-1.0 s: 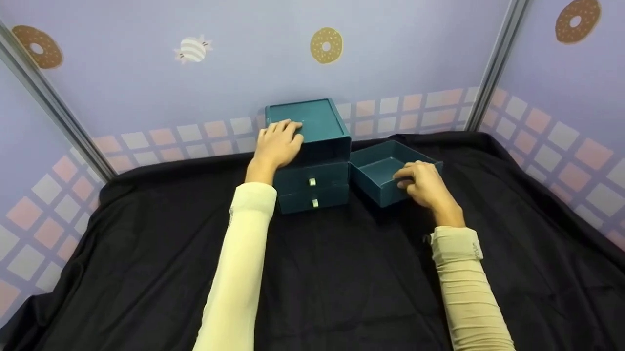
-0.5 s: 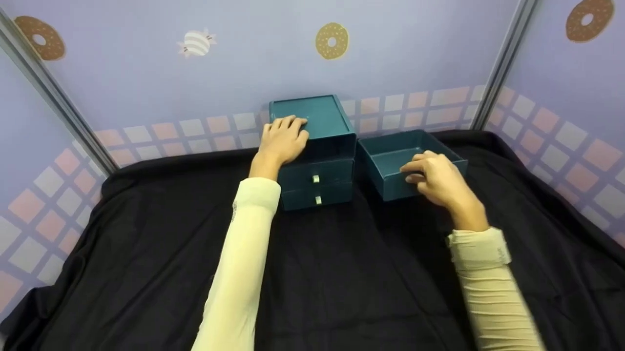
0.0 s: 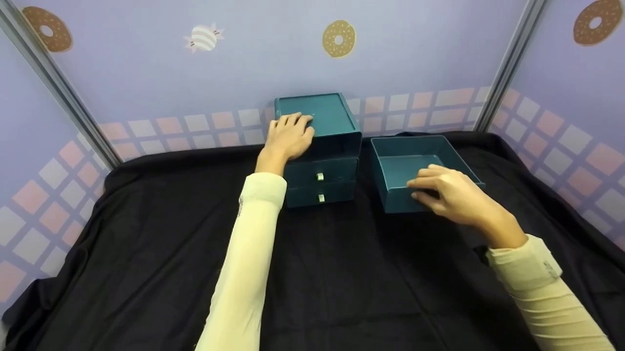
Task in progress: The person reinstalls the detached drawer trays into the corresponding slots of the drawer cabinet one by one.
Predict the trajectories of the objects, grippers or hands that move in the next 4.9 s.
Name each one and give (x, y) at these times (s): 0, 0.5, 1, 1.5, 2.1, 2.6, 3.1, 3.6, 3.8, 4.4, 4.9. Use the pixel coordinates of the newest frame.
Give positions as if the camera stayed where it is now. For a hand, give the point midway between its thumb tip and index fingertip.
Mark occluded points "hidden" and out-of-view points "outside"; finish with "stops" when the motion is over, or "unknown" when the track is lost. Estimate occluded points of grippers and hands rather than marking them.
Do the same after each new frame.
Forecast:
teal drawer tray: (420, 173) (414, 182) (369, 190) (343, 187) (334, 181) (330, 174) (327, 164) (325, 162) stops
right hand: (406, 190) (394, 207) (354, 221) (324, 217) (312, 208) (305, 199) (300, 183) (303, 177) (306, 180) (311, 192) (311, 185)

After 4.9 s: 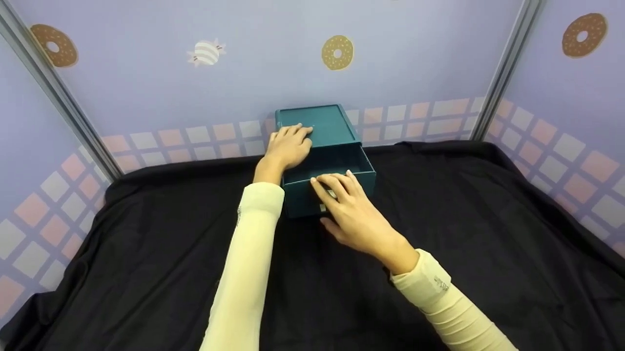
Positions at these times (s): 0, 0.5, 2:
teal drawer tray: (326, 169) (325, 165) (323, 156)
right hand: (314, 195) (310, 184) (303, 168)

